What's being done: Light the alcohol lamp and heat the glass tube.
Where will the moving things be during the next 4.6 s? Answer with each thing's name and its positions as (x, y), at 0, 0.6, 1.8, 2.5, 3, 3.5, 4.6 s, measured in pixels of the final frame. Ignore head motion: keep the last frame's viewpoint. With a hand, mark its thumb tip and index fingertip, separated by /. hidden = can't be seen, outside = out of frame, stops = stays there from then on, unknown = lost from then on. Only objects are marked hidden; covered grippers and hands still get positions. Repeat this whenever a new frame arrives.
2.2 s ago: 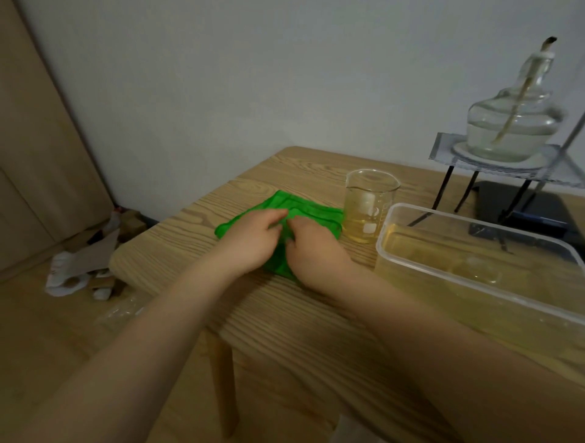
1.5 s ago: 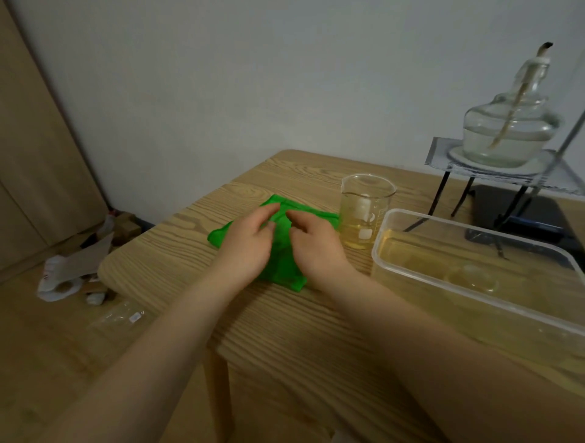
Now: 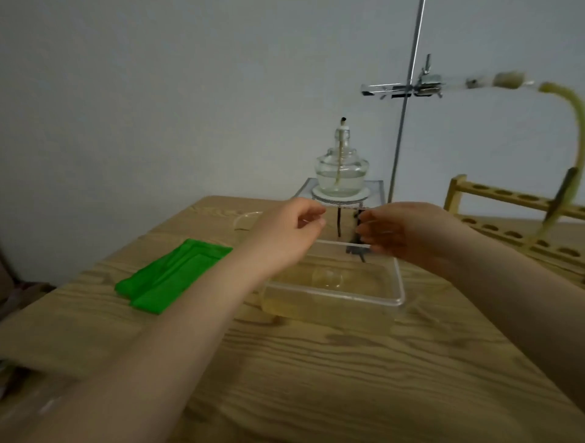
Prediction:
blue lighter: (383, 235) (383, 235) hidden (390, 143) (364, 130) (360, 129) (356, 128)
left hand: (325, 216)/(330, 202) (353, 181)/(331, 145) (370, 170)/(333, 139) (375, 170)/(341, 148) (370, 173)/(348, 155) stops
right hand: (369, 215)/(360, 222) (399, 223)/(394, 220) (386, 235)/(381, 229) (380, 127)/(382, 157) (359, 124)/(361, 142) (357, 125)/(357, 141) (353, 125)/(353, 141)

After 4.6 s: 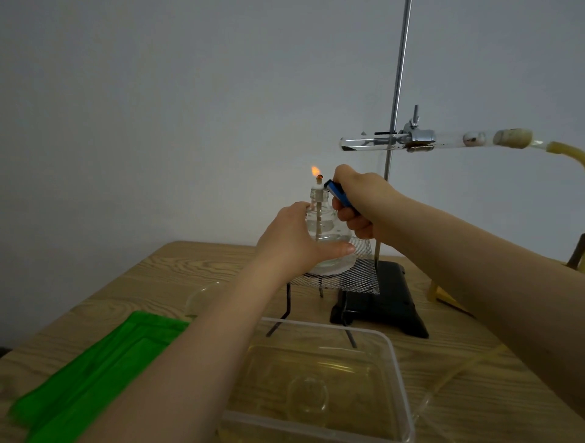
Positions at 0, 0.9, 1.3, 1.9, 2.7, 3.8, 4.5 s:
blue lighter: (338, 194) (342, 196) (354, 199) (402, 240) (367, 300) (383, 301) (383, 301)
left hand: (356, 244)/(328, 216) (355, 243)/(327, 216) (357, 247)/(326, 215) (358, 247)/(324, 209) (357, 247)/(321, 206) (282, 191)/(291, 225) (307, 218)/(295, 244)
right hand: (334, 183)/(335, 205) (337, 182)/(339, 207) (343, 180)/(345, 211) (396, 221)/(387, 243) (371, 304)/(370, 286) (374, 220)/(370, 243) (340, 227)/(357, 240)

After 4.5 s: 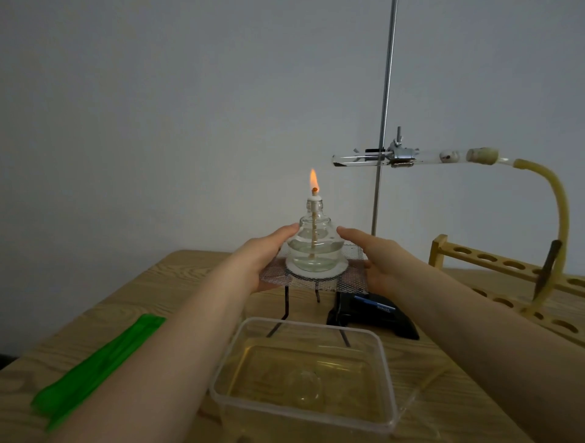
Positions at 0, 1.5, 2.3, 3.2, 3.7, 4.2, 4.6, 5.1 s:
glass alcohol lamp: (315, 243) (356, 239) (322, 239) (349, 238) (368, 235) (345, 237) (322, 237) (319, 237)
wire gauze mat: (316, 272) (352, 271) (321, 269) (347, 269) (364, 268) (342, 268) (320, 268) (317, 267)
black metal tripod: (316, 303) (338, 302) (315, 297) (336, 299) (347, 299) (329, 296) (314, 296) (312, 296)
left hand: (303, 226)/(293, 251) (340, 211)/(309, 232) (311, 218)/(293, 244) (342, 209)/(312, 237) (353, 208)/(319, 229) (332, 209)/(302, 234) (314, 210)/(289, 237) (310, 210)/(288, 237)
right hand: (332, 234)/(348, 246) (372, 235)/(388, 251) (337, 233)/(355, 246) (365, 232)/(379, 245) (386, 231)/(400, 246) (361, 231)/(377, 245) (337, 229)/(351, 243) (335, 231)/(352, 244)

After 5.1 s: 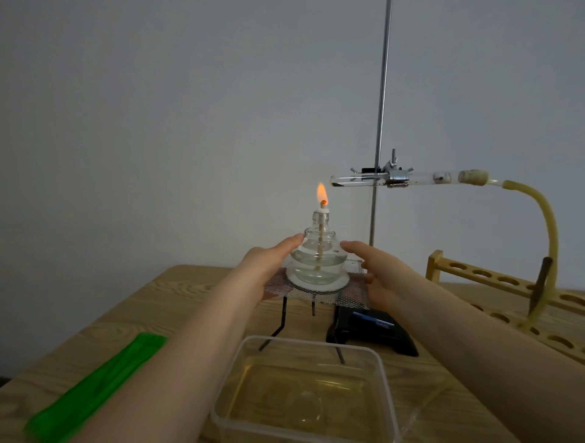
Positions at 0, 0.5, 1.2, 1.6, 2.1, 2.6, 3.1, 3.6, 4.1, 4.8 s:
glass alcohol lamp: (319, 255) (343, 253) (366, 251) (342, 253) (318, 258) stops
wire gauze mat: (317, 285) (340, 285) (363, 284) (340, 285) (317, 287) (315, 289) (317, 289) stops
black metal tripod: (312, 313) (331, 314) (352, 316) (331, 314) (315, 316) (313, 317) (316, 317) stops
left hand: (310, 229)/(287, 254) (331, 228)/(306, 252) (356, 224)/(321, 246) (335, 225)/(302, 252) (306, 238)/(292, 262) (305, 239)/(289, 263) (306, 239)/(294, 267) (307, 237)/(293, 265) (298, 240)/(272, 255) (319, 282)/(277, 244)
right hand: (334, 249)/(350, 262) (361, 247)/(373, 259) (385, 247)/(394, 260) (359, 246)/(372, 260) (334, 251)/(349, 263) (329, 252)/(345, 262) (332, 251)/(348, 261) (333, 251)/(349, 260) (340, 255)/(360, 265) (360, 280)/(376, 281)

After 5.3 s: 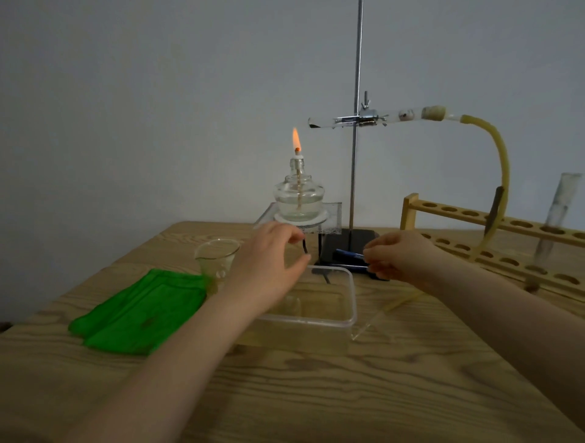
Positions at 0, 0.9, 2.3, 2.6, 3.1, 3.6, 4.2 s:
yellow rubber hose with glass tip: (494, 227) (491, 233) (492, 222) (491, 212) (481, 207) (474, 201) (476, 202)
left hand: (312, 251)/(307, 230) (307, 299)/(308, 284) (304, 305)/(285, 288) (310, 302)/(282, 291) (310, 304)/(283, 291) (306, 302)/(276, 299) (301, 304)/(276, 297)
right hand: (364, 256)/(363, 253) (376, 313)/(370, 310) (346, 261)/(334, 265) (332, 271)/(314, 270) (319, 285)/(301, 283) (313, 292)/(297, 294) (312, 293)/(299, 296)

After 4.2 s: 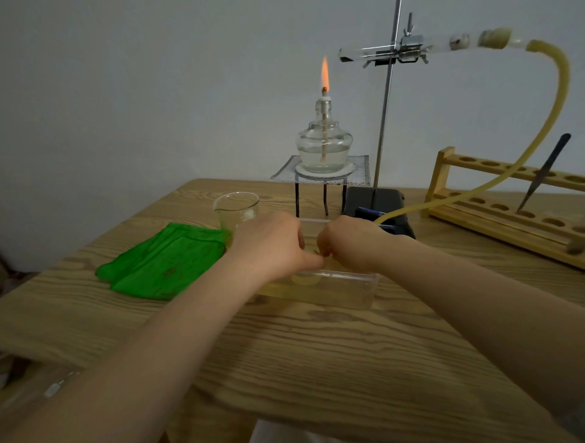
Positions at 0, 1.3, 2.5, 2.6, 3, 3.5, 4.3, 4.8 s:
yellow rubber hose with glass tip: (527, 153) (520, 148) (516, 146) (517, 146) (520, 145) (520, 142) (527, 143) (527, 143)
left hand: (325, 258)/(298, 251) (330, 256)/(308, 246) (331, 255)/(301, 250) (331, 255)/(301, 250) (337, 250)/(309, 234) (336, 246)/(311, 234) (317, 223)/(321, 224) (298, 211)/(313, 210)
right hand: (335, 249)/(321, 252) (335, 252)/(324, 268) (334, 249)/(315, 259) (334, 250)/(313, 256) (333, 249)/(313, 253) (330, 247)/(314, 254) (331, 239)/(315, 240) (322, 226)/(303, 227)

